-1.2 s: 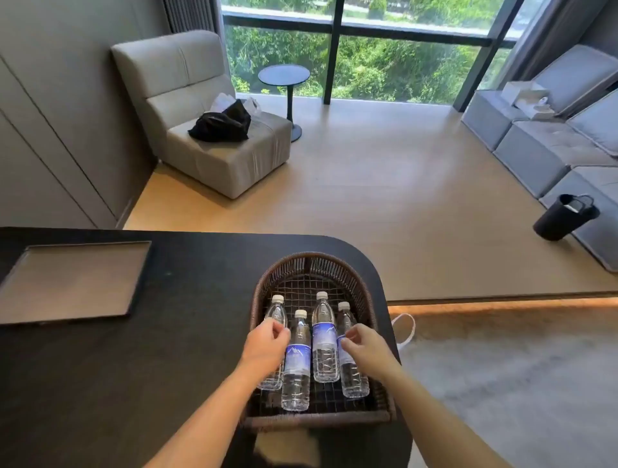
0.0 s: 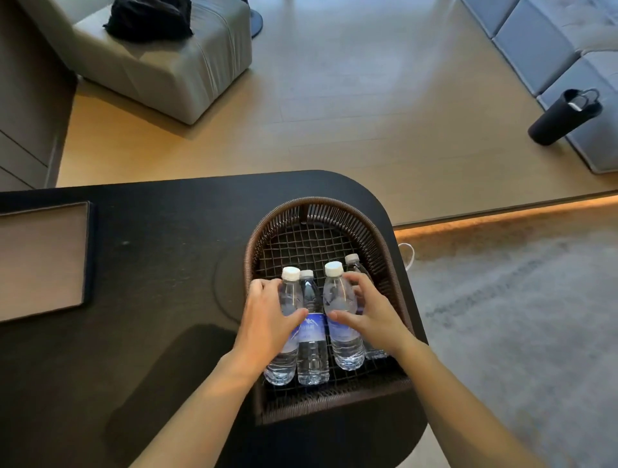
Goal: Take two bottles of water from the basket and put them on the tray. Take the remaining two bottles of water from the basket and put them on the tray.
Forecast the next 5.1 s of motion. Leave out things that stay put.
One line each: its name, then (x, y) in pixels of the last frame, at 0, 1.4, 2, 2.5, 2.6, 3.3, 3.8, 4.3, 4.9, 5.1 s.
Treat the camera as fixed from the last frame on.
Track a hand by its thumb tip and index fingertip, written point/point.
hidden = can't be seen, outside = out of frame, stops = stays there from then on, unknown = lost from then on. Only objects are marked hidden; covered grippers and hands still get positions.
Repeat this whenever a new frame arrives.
clear water bottle with blue label: (286, 326) outside outside outside outside outside stops
clear water bottle with blue label: (342, 317) outside outside outside outside outside stops
left hand: (303, 309)/(285, 282) outside outside outside outside outside outside (49, 432)/(57, 398) (283, 373)/(274, 357) (310, 329)/(296, 322)
right hand: (331, 316)/(339, 280) outside outside outside outside outside outside (126, 423)/(160, 386) (344, 387)/(360, 377) (357, 342)/(371, 334)

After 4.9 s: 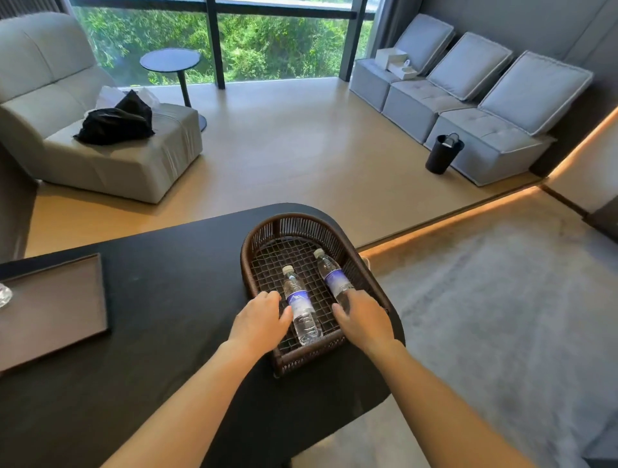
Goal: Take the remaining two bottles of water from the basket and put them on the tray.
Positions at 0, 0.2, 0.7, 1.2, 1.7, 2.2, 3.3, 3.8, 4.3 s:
clear water bottle with blue label: (301, 306) (301, 306) (300, 307) (291, 279) (249, 267) (82, 383) outside outside outside
clear water bottle with blue label: (336, 281) (336, 281) (335, 285) (328, 294) (313, 269) (197, 318) outside outside outside
left hand: (291, 304)/(282, 302) (302, 288)/(291, 290) (306, 285)/(288, 286) (301, 266)/(282, 249) (260, 260)/(232, 239) (105, 374)/(54, 346) outside outside outside
right hand: (333, 303)/(342, 300) (335, 285)/(344, 281) (321, 272)/(332, 262) (310, 278)/(321, 271) (299, 268)/(307, 246) (164, 341)/(182, 299) outside outside outside

